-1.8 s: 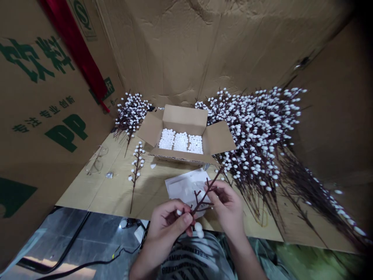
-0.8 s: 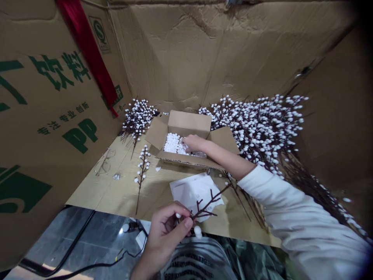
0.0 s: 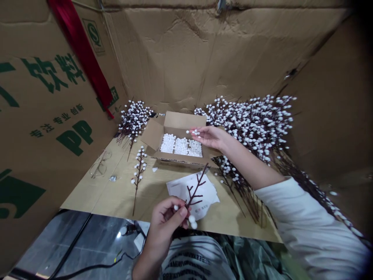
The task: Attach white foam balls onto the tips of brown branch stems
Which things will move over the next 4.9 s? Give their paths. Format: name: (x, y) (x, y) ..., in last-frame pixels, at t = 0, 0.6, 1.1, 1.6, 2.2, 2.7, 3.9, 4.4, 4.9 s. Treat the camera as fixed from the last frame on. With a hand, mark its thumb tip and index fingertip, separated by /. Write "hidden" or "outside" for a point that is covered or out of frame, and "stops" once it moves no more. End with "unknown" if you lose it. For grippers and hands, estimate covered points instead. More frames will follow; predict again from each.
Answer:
brown branch stem with white foam balls: (190, 202) (191, 201) (201, 211) (210, 218) (213, 223) (211, 222) (185, 202) (189, 204) (192, 206)
handful of white foam balls: (195, 132) (203, 136) (219, 158) (206, 214) (208, 219) (204, 220) (207, 211) (204, 204) hidden
left hand: (186, 206)/(186, 209) (187, 207)/(186, 210) (195, 219)/(194, 222) (201, 224)/(201, 229) (204, 227)/(202, 233) (207, 226)/(203, 236) (184, 203)/(185, 205) (191, 206)/(192, 213) (193, 208)/(195, 216)
right hand: (196, 132)/(193, 130) (195, 130)/(200, 128) (214, 148)/(215, 157) (201, 207)/(206, 212) (201, 211)/(204, 218) (196, 216)/(205, 218) (200, 195)/(197, 196) (205, 195)/(204, 202) (202, 196)/(207, 206)

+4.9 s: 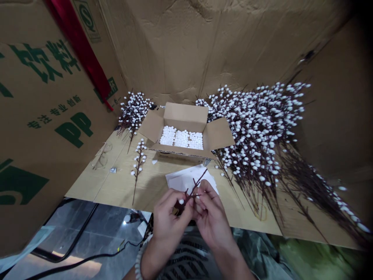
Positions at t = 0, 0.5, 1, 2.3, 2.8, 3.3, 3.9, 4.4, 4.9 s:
brown branch stem with white foam balls: (189, 198) (190, 198) (189, 198) (190, 197) (189, 195) (192, 207) (173, 215) stops
handful of white foam balls: hidden hidden hidden hidden (204, 197) (199, 194) (192, 190) (183, 190) (185, 193)
left hand: (189, 199)/(191, 207) (191, 199)/(192, 209) (190, 199)/(191, 209) (191, 200)/(192, 208) (189, 197)/(191, 210) (188, 202)/(190, 222) (178, 198)/(166, 221) (177, 196)/(166, 220) (184, 196)/(169, 217)
right hand: (198, 188)/(203, 198) (196, 188)/(203, 197) (197, 188)/(203, 197) (195, 191)/(200, 198) (198, 186)/(198, 177) (198, 183)/(198, 188) (191, 180)/(195, 191) (182, 180)/(186, 190) (186, 184)/(188, 194)

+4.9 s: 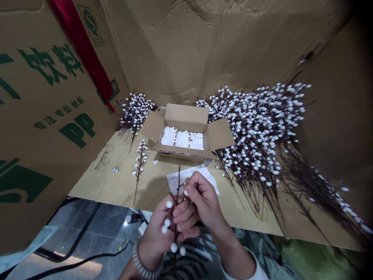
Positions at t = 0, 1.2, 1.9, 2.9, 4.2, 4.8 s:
brown branch stem with white foam balls: (176, 212) (181, 214) (182, 215) (180, 215) (184, 204) (186, 200)
handful of white foam balls: (186, 192) (191, 195) (192, 198) (203, 202) (200, 192) (194, 191)
left hand: (184, 195)/(170, 216) (189, 201)/(182, 218) (190, 204)/(184, 220) (185, 205)/(179, 214) (183, 196)/(185, 210) (186, 196)/(189, 205)
right hand: (186, 183)/(189, 193) (193, 184)/(194, 197) (193, 186)/(195, 202) (191, 195)/(189, 197) (200, 180)/(195, 194) (195, 185)/(195, 188)

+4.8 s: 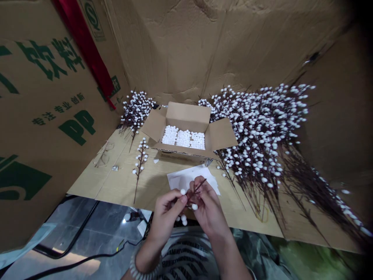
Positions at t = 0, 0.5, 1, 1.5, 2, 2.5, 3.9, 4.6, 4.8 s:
brown branch stem with white foam balls: (188, 200) (188, 197) (187, 198) (187, 199) (189, 201) (189, 201) (178, 190) stops
handful of white foam balls: (195, 191) (190, 190) (190, 191) (189, 193) hidden hidden (201, 189) (190, 183) (185, 184)
left hand: (187, 196)/(190, 205) (190, 193)/(192, 203) (189, 194)/(191, 205) (188, 195)/(192, 206) (190, 196)/(192, 209) (190, 196)/(191, 210) (178, 191)/(180, 187) (179, 189)/(183, 195) (179, 190)/(185, 197)
right hand: (197, 185)/(197, 188) (187, 188)/(193, 192) (185, 192)/(192, 193) (183, 188)/(193, 195) (184, 188)/(194, 195) (185, 187)/(193, 196) (200, 180)/(195, 182) (189, 184)/(190, 182) (184, 186)/(184, 182)

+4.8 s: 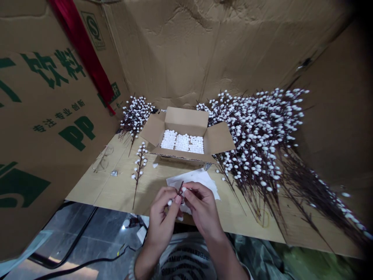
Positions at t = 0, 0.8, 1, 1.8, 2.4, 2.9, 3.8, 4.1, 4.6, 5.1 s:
brown branch stem with white foam balls: (177, 198) (177, 197) (178, 197) (178, 197) (186, 204) (185, 205) (187, 207) (187, 207) (188, 207) (185, 201)
handful of white foam balls: (184, 189) (183, 194) (183, 193) (196, 192) (192, 192) (187, 191) (190, 196) (190, 198) (190, 199) hidden
left hand: (178, 195)/(184, 203) (179, 194)/(185, 201) (179, 194)/(185, 200) (179, 193)/(183, 202) (189, 201)/(189, 216) (188, 200)/(188, 215) (190, 202)/(191, 217) (190, 202)/(191, 217) (190, 202)/(190, 216) (186, 183)/(188, 188)
right hand: (183, 191)/(183, 187) (182, 194)/(181, 192) (182, 194)/(181, 192) (196, 189)/(198, 175) (190, 185)/(191, 184) (189, 192)/(188, 189) (190, 197)/(191, 194) (189, 199)/(192, 195) (187, 202)/(190, 197) (206, 198)/(199, 196)

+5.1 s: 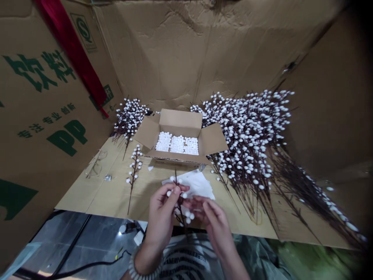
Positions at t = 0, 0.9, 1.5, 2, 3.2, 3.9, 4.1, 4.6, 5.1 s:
brown branch stem with white foam balls: (180, 204) (290, 171) hidden hidden hidden hidden hidden hidden hidden
bare brown branch stem: hidden hidden hidden hidden (169, 182) (173, 175) (180, 171) (196, 177) (194, 177)
left hand: (180, 186)/(182, 191) (181, 191)/(182, 194) (183, 195)/(185, 198) (181, 195)/(184, 200) (169, 207)/(167, 206) (171, 206)/(172, 204) (175, 208)/(174, 200) (184, 215)/(181, 216) (180, 213)/(178, 216)
right hand: (201, 200)/(194, 198) (292, 187)/(290, 187) (289, 193)/(287, 191) (315, 187)/(310, 188) (205, 183)/(202, 180) (202, 192)/(201, 190) (196, 198)/(195, 197) (187, 198)/(188, 195) (189, 197)/(190, 195)

